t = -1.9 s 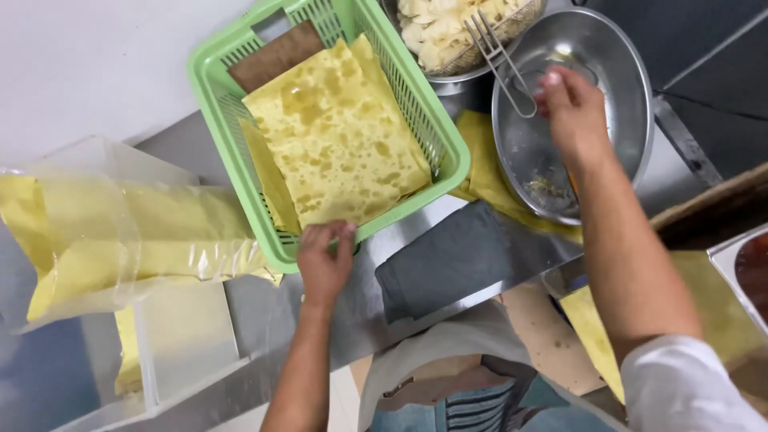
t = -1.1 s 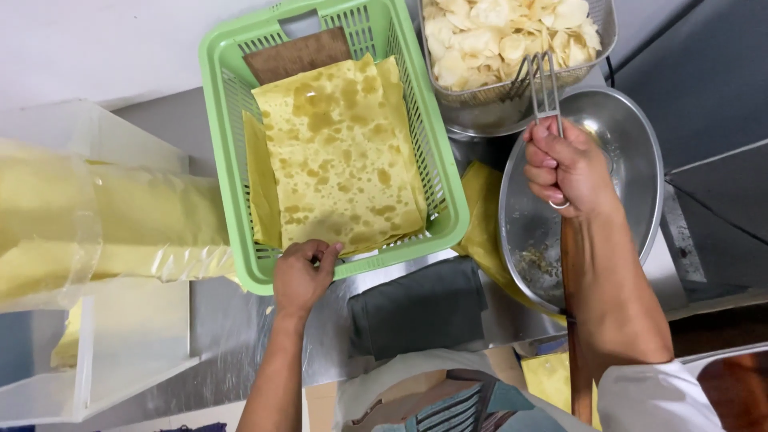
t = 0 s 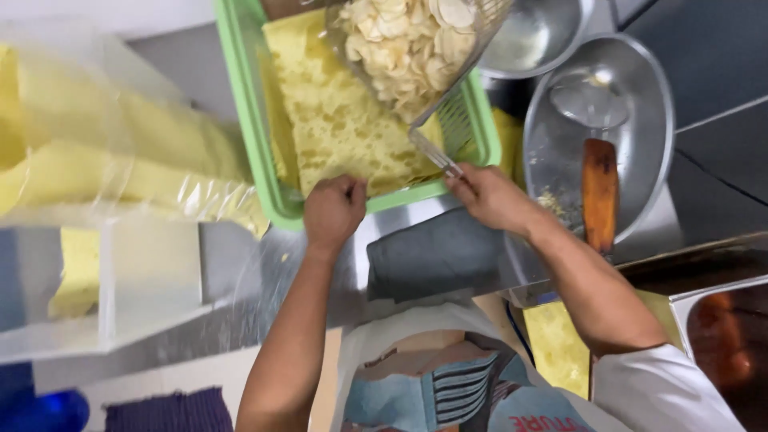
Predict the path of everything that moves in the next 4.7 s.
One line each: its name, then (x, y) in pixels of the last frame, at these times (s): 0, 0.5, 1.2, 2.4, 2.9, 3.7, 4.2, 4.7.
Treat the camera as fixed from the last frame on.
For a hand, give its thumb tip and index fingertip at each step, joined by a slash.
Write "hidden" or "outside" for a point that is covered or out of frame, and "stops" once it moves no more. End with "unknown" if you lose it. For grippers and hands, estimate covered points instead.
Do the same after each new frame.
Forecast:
wire fryer basket: (414, 48) (402, 72) (320, 35) (767, 168) outside (743, 350) stops
batch of golden fried chips: (406, 48) (377, 96) (362, 105) stops
wooden-handled mesh skimmer: (599, 228) (599, 228) (599, 228) (599, 228) (599, 228) (599, 228) (642, 285) (587, 232)
right hand: (451, 185)/(454, 185) (451, 193)/(459, 197) (437, 145)/(416, 126) outside outside (617, 311)/(676, 306) (640, 349)/(647, 326) (602, 299)/(603, 251)

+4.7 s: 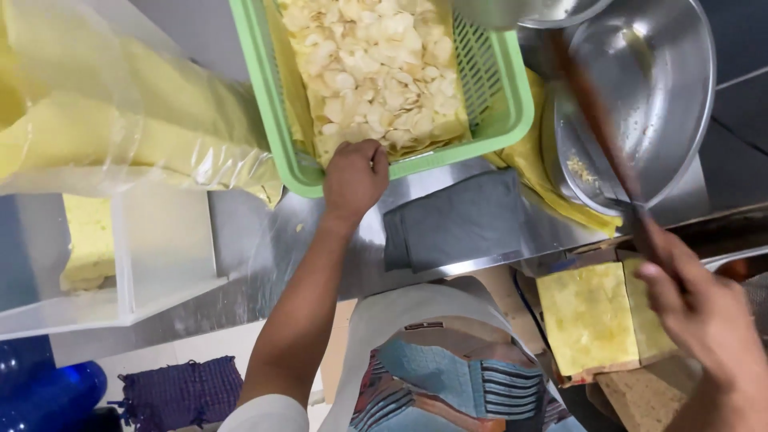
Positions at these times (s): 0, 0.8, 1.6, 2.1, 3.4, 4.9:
wooden-handled mesh skimmer: (630, 198) (496, 132) (574, 155) (573, 179) (519, 92) (607, 149)
left hand: (377, 151)/(373, 167) (377, 149)/(376, 162) (374, 148)/(373, 166) (375, 149)/(377, 159) (377, 148)/(379, 148) (407, 156)/(393, 136)
right hand: (648, 269)/(650, 218) (535, 187)/(535, 150) (622, 218)/(626, 180) (633, 241)/(618, 196) (559, 151)/(555, 112) (498, 362)/(502, 342)

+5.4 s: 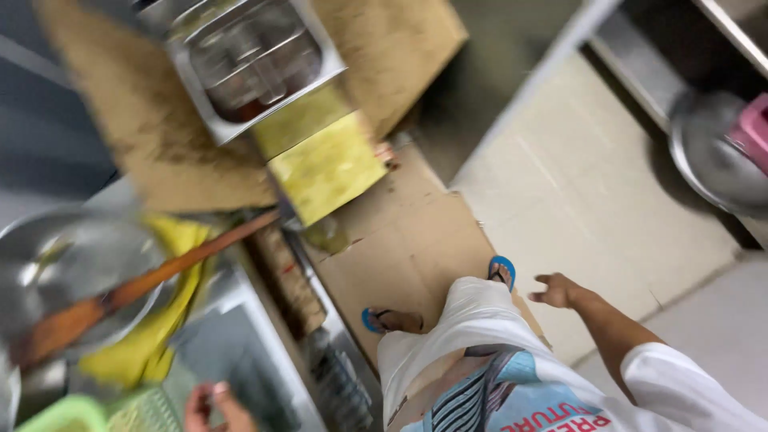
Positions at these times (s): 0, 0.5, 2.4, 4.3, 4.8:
batch of raw white slices: hidden hidden outside (251, 31) (258, 29)
left hand: (221, 385)/(204, 388) (583, 210)/(573, 200) outside (185, 21)/(188, 16) unknown
right hand: (526, 295)/(536, 277) (677, 252)/(679, 250) (734, 251)/(729, 257) unknown

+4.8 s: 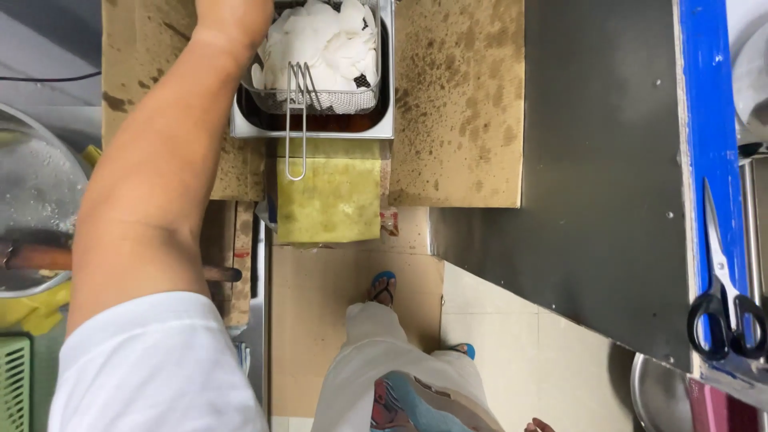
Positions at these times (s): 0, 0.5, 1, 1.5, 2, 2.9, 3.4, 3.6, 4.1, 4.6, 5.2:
shallow round metal bowl: hidden (196, 72) (580, 400) outside outside hidden hidden hidden hidden hidden outside

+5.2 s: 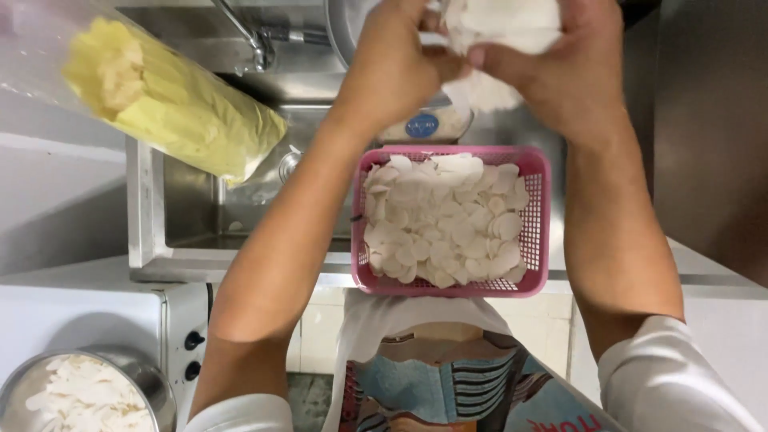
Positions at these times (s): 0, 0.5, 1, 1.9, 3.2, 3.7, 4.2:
handful of raw white slices: (498, 42) (432, 74) (432, 74) (432, 74) hidden hidden hidden
handful of raw white slices: hidden hidden (436, 178) (429, 188) (445, 41) (441, 40) (360, 122)
left hand: (467, 69)/(469, 13) (400, 45)/outside (407, 209)/(394, 165) (424, 217)/(415, 167) outside outside unknown
right hand: (466, 51)/outside (504, 20)/(487, 13) (469, 188)/(485, 166) (423, 194)/(433, 163) (516, 8)/outside outside (555, 31)/(604, 41)

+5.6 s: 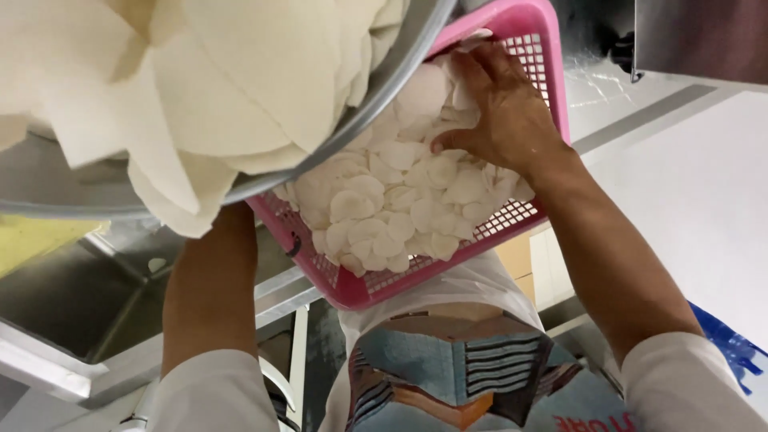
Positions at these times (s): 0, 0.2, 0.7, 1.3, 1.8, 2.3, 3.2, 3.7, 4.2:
handful of raw white slices: hidden hidden (433, 184) (445, 174) (447, 165) (523, 149) (235, 33) stops
left hand: (253, 115)/(237, 111) (218, 148)/(203, 149) (407, 261)/(375, 223) (459, 246)/(430, 208) (472, 243)/(428, 200) (547, 304)/(525, 244) unknown
right hand: (433, 147)/(465, 52) (464, 178)/(473, 125) (487, 236)/(481, 169) (489, 237)/(478, 181) (471, 239)/(451, 183) (586, 306)/(562, 212) unknown

